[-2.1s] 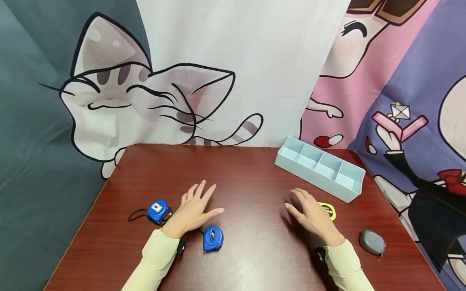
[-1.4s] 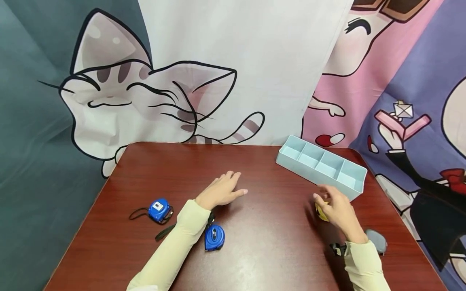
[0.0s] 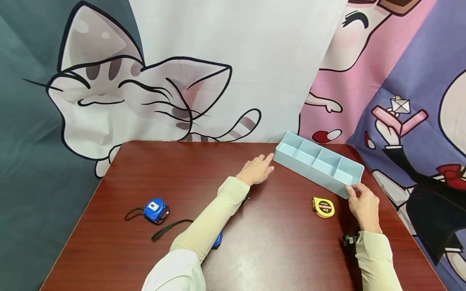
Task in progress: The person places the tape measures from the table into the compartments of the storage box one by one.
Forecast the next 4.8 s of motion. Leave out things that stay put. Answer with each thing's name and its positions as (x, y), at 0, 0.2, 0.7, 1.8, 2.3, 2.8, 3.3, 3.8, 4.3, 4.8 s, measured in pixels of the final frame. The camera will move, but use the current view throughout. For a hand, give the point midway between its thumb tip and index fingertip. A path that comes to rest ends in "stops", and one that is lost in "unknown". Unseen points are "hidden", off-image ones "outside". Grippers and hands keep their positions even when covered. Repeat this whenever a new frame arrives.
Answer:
light blue four-compartment storage box: (318, 165) (318, 166) (315, 166) (303, 166) (296, 166) (282, 166) (264, 167) (247, 173) stops
left hand: (273, 160) (273, 162) (275, 158) (263, 156) (256, 161) (242, 165) (223, 172) (205, 183) stops
right hand: (352, 187) (352, 187) (352, 188) (345, 180) (337, 177) (326, 173) (307, 171) (290, 176) (290, 181) (298, 183)

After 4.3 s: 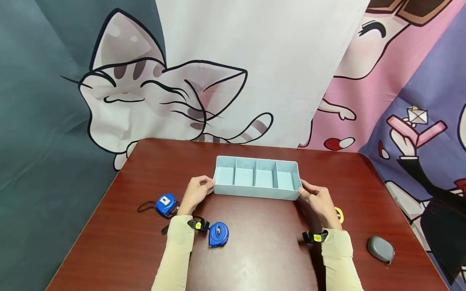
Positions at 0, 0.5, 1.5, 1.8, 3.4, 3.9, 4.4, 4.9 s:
gray tape measure: (380, 249) (380, 249) hidden hidden hidden (374, 238) (373, 230) (365, 214)
right hand: (299, 185) (308, 187) (341, 207) (361, 217) unknown

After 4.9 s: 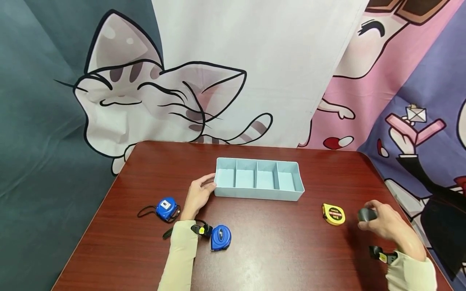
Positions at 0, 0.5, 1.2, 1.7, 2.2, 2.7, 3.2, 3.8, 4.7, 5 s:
gray tape measure: (368, 214) (359, 204) (342, 186) (329, 174) (314, 166) (300, 164) (291, 166) (287, 169) (284, 171) (283, 173)
right hand: (364, 218) (353, 207) (336, 190) (323, 178) (309, 170) (297, 170) (289, 171) (285, 174) (281, 176) (279, 177)

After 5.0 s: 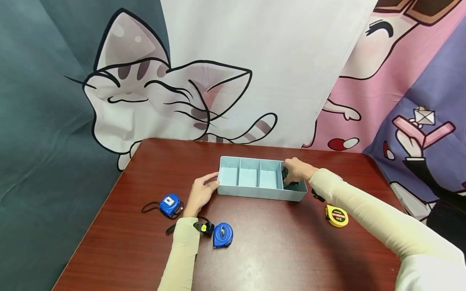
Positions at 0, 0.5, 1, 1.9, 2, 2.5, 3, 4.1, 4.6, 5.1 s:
gray tape measure: (286, 173) (287, 178) (288, 181) stops
yellow tape measure: (336, 215) (336, 215) (336, 215) (336, 215) (336, 215) (336, 215) (336, 215) (337, 214) (339, 208) (339, 199)
right hand: (283, 177) (284, 180) (283, 182) (284, 180) (285, 179) (301, 180) (322, 201) (334, 218) (336, 213) (336, 204)

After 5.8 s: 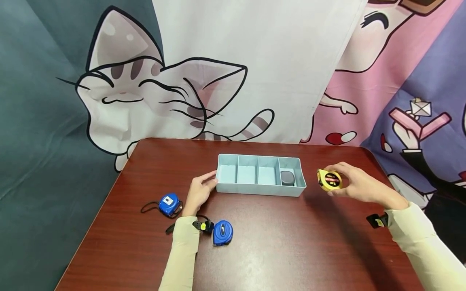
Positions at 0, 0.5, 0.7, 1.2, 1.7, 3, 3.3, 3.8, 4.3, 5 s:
yellow tape measure: (330, 179) (319, 171) (311, 168) (290, 161) (275, 160) (265, 175) stops
right hand: (327, 184) (317, 176) (308, 172) (288, 166) (272, 165) (266, 180) (265, 180) (266, 179) (267, 178) (266, 173)

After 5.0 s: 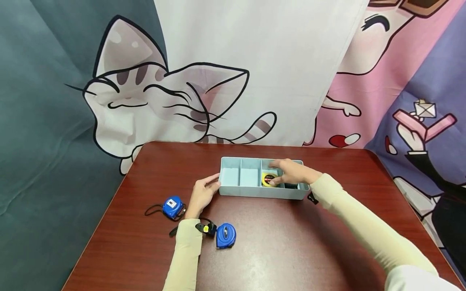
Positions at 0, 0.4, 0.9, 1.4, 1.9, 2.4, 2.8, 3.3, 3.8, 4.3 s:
left hand: (219, 179) (219, 179) (219, 179) (220, 179) (218, 178) (219, 192) (231, 232) (233, 243) (232, 241) (231, 239)
right hand: (269, 176) (282, 178) (302, 173) (308, 177) (306, 181) stops

